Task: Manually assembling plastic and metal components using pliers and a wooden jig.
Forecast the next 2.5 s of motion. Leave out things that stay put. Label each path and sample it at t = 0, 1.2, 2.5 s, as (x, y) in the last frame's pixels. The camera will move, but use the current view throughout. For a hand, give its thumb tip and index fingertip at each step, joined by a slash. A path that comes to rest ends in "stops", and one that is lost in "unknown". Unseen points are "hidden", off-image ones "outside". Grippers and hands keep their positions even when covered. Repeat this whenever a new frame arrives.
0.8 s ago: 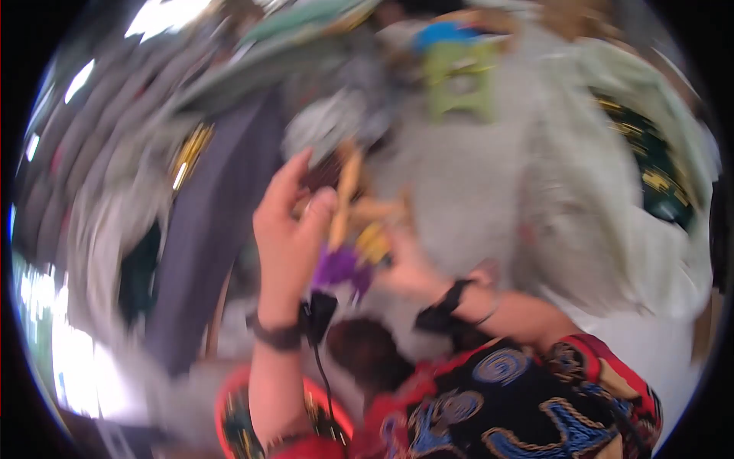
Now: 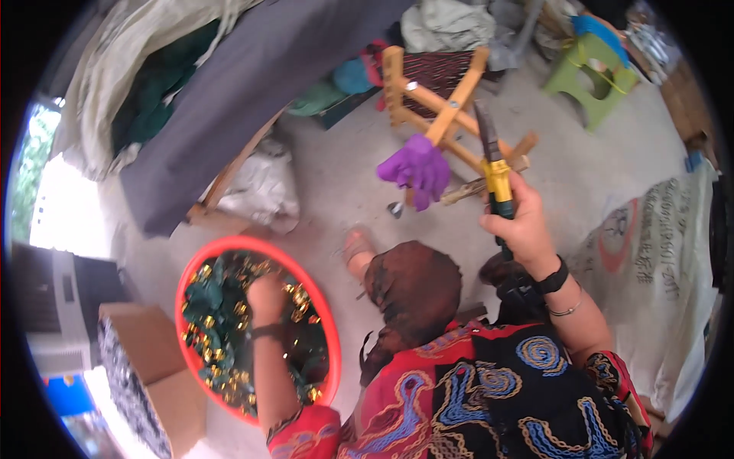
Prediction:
yellow and green handled pliers: (497, 178) (541, 38) hidden
left hand: (278, 282)/(276, 280) (427, 148)/(423, 135) unknown
right hand: (481, 216)/(486, 178) (514, 94)/(517, 16) (472, 202)/(479, 167)

